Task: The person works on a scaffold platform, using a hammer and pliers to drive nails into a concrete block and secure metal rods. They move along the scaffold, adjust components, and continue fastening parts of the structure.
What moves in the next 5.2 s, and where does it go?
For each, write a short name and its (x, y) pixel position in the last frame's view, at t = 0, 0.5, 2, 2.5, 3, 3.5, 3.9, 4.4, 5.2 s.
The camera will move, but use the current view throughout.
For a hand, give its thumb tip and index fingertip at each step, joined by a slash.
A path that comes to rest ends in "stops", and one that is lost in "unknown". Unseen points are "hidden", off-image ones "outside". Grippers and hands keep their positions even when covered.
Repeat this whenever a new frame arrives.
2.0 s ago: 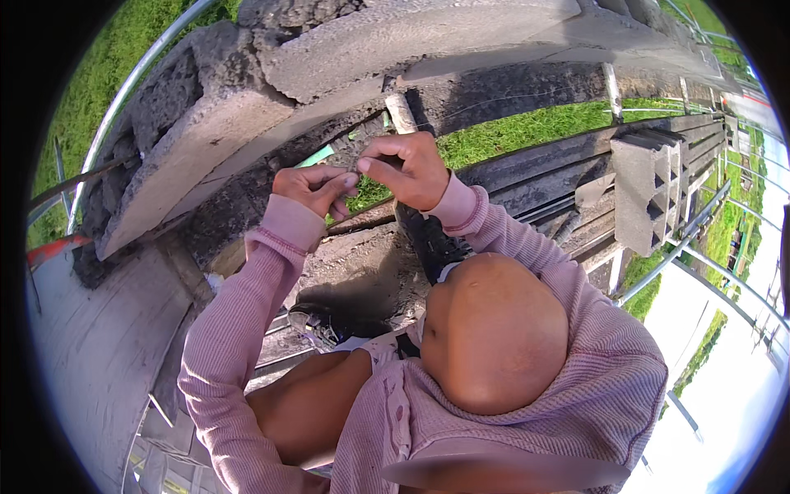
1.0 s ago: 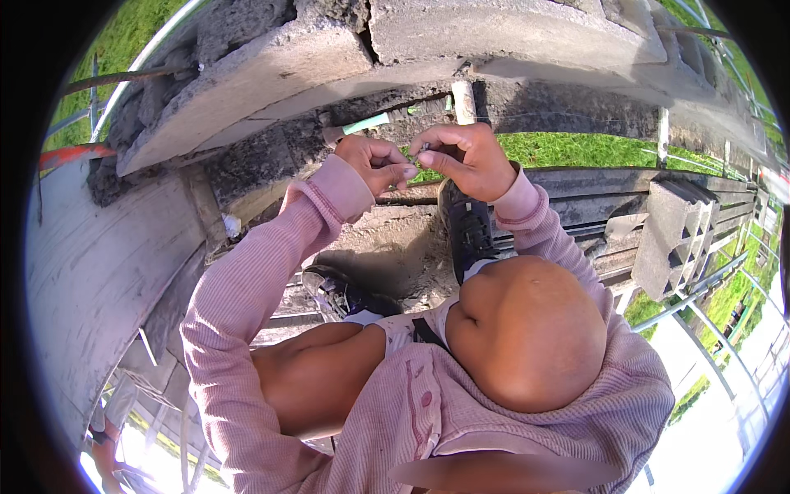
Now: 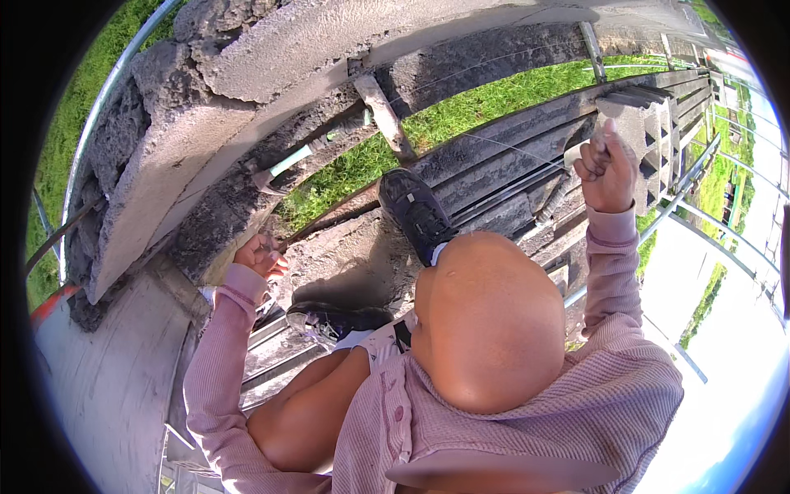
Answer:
metal pliers: hidden hidden hidden hidden hidden (199, 334) (186, 247) (218, 264) (208, 277)
steel nail: (270, 251) (288, 216) (300, 336) hidden hidden hidden hidden (191, 281) (183, 281)
left hand: (279, 248)/(278, 242) (292, 226)/(293, 220) (303, 337)/(292, 334) (241, 321)/(242, 320) (256, 329)/(260, 327) (208, 351)/(211, 347) (182, 296)/(191, 290) (199, 295)/(191, 275) (185, 311)/(176, 298)
right hand: (604, 123)/(594, 150) (353, 159)/(339, 141) (330, 160)/(315, 162) (226, 299)/(221, 303) (241, 314)/(236, 316) (229, 335)/(207, 334) (199, 261)/(189, 252) (237, 284)/(236, 270) (217, 288)/(217, 274)

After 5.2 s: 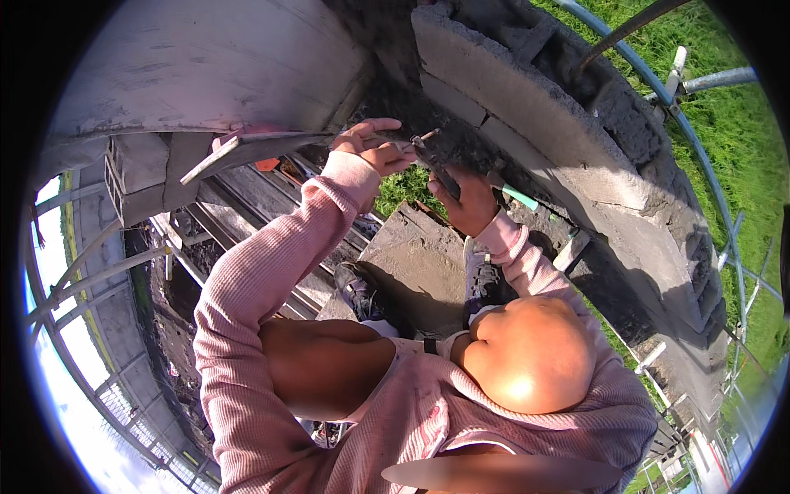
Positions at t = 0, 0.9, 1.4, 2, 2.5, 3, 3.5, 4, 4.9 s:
claw hammer with green handle: (520, 198) (520, 198) (520, 198) (520, 198) (520, 198) (514, 194) (464, 158) (434, 144) outside
metal pliers: (434, 168) (411, 155) (416, 161) (418, 171) (385, 130) outside stops
steel nail: (425, 137) (411, 108) (426, 111) (433, 123) (405, 91) outside outside stops
left hand: (395, 146)/(395, 126) (409, 209)/(409, 183) (414, 211)/(427, 183) (421, 223)/(410, 199) (403, 183)/(395, 158) (231, 23)/(200, 21) (216, 22)/(186, 17) (222, 18)/(187, 17) (228, 16)/(188, 28)
right hand: (430, 184)/(437, 176) (447, 121)/(446, 109) (455, 126)/(451, 120) (465, 136)/(456, 128) (472, 171)/(464, 155) (525, 208)/(529, 196) (474, 180)/(475, 179) (436, 170)/(436, 166) outside/(319, 3)

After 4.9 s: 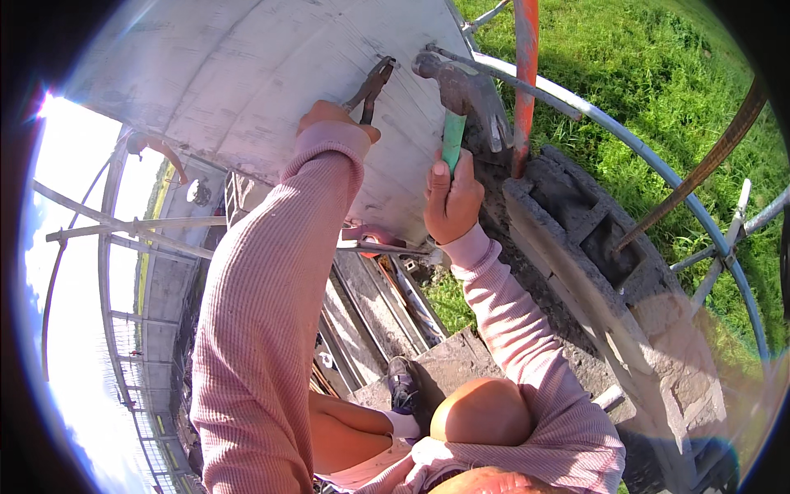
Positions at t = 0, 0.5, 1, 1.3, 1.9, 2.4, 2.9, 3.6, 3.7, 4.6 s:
claw hammer with green handle: (453, 136) (483, 175) (493, 183) (450, 142) (470, 194) (425, 142) (450, 179) (488, 240) (490, 255) (500, 304)
steel nail: (389, 61) (390, 60) (389, 58) (389, 59) (390, 58) (390, 58) (390, 58) (381, 59) (379, 59) (373, 60)
left hand: (371, 137)/(338, 128) (375, 136)/(341, 127) (376, 136)/(344, 129) (378, 137)/(348, 131) (379, 136)/(349, 130) (377, 138)/(348, 131) (377, 134)/(348, 129) (381, 134)/(350, 129) (386, 131)/(354, 128) (383, 129)/(362, 125)
right hand: (441, 163)/(437, 160) (457, 180)/(453, 170) (469, 187)/(462, 178) (436, 165)/(449, 167) (449, 182)/(455, 171) (424, 154)/(436, 142) (426, 183)/(435, 178) (471, 251)/(473, 247) (474, 266)/(474, 263) (490, 314)/(492, 313)

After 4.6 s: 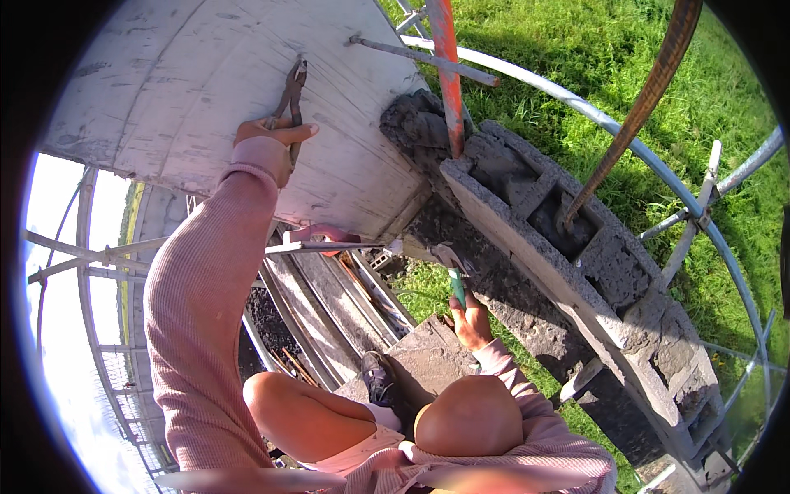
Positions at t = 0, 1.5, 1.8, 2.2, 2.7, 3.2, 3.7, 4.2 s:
claw hammer with green handle: (458, 288) (464, 295) (465, 294) (466, 295) (471, 296) (471, 296) (487, 292) (503, 286)
metal pliers: (293, 96) (308, 95) (298, 95) (299, 92) (305, 82) (307, 84) (306, 98) (312, 87)
left hand: (317, 127)/(298, 127) (340, 123)/(330, 130) (323, 128)/(305, 129) (318, 121)/(307, 114) (326, 111)/(309, 108) (341, 109)/(323, 112) (331, 123)/(325, 116) (332, 109)/(325, 106)
right hand: (452, 299)/(455, 298) (458, 309)/(463, 305) (461, 310)/(465, 308) (461, 312)/(467, 309) (464, 313)/(469, 313) (466, 314)/(467, 315) (493, 307)/(500, 298) (511, 301)/(518, 287)

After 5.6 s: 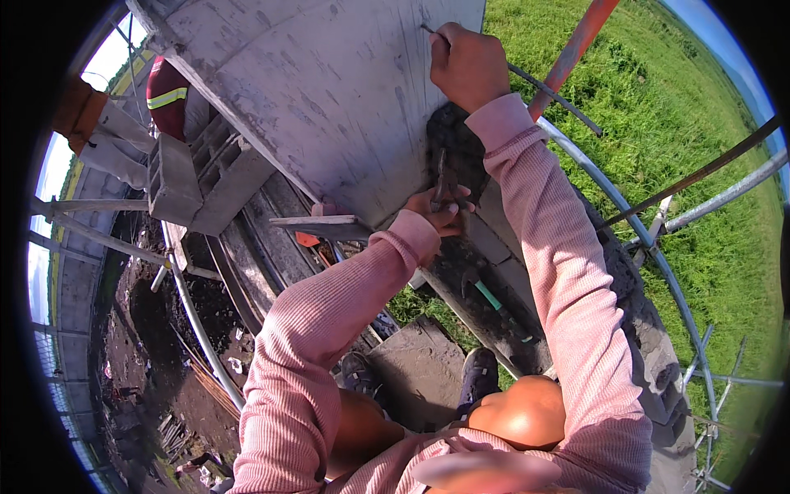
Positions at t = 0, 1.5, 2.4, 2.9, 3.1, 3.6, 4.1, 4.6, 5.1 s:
metal pliers: (442, 185) (404, 244) (438, 230) (440, 211) (445, 211) (450, 210) (447, 210) (442, 203) (373, 55)
steel nail: (428, 30) hidden hidden (455, 181) (452, 183) (459, 185) (463, 190) (470, 176) (394, 35)
left hand: (458, 208)/(463, 191) (410, 251)/(410, 248) (445, 240)/(448, 236) (456, 228)/(452, 211) (458, 230)/(456, 207) (457, 235)/(455, 210) (461, 242)/(455, 233) (445, 249)/(425, 215) (349, 110)/(327, 73)
right hand: (432, 41)/(439, 38) (474, 293)/(477, 284) (494, 67)/(506, 59) (478, 193)/(482, 191) (475, 198)/(480, 196) (482, 200)/(485, 195) (479, 202)/(492, 192) (458, 189)/(452, 198) (472, 307)/(486, 284)

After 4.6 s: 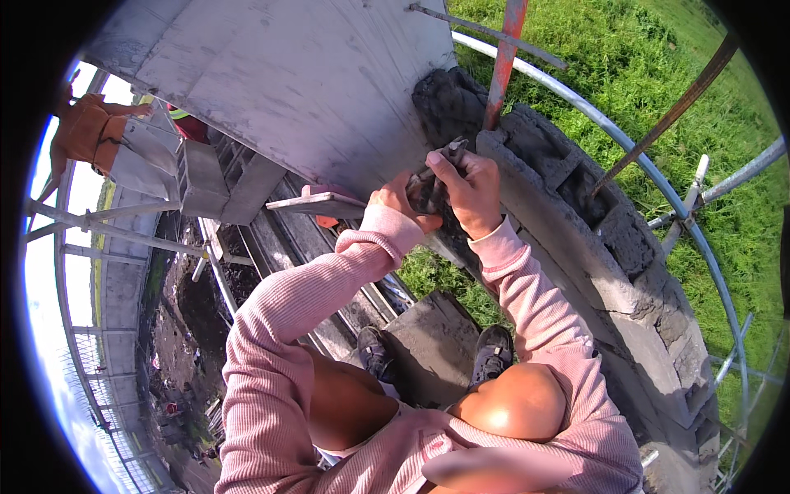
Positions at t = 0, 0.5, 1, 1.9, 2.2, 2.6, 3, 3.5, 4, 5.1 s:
claw hammer with green handle: hidden (501, 263) (504, 267) (470, 124) (458, 83) (455, 68) (470, 89) (463, 101) hidden (446, 70)
metal pliers: (430, 173) (335, 45) (342, 39) (346, 40) (347, 41) (346, 41) (345, 44) (346, 40) (347, 39) (359, 39)
steel nail: (458, 143) (365, 20) (375, 19) (378, 17) (378, 16) (377, 18) (374, 19) (375, 16) stops
left hand: (435, 220)/(414, 187) (321, 99)/(298, 70) (322, 90)/(301, 59) (331, 88)/(304, 69) (330, 89)/(304, 70) (328, 90)/(303, 71) (330, 93)/(306, 70) (334, 93)/(309, 68) (334, 92)/(308, 65) (366, 97)/(332, 85)
right hand: (431, 157)/(432, 166) (492, 283)/(506, 258) (508, 283)/(517, 279) (466, 160)/(451, 173) (446, 105)/(434, 127) (448, 89)/(438, 111) (462, 115)/(452, 137) (458, 126)/(446, 145) unknown

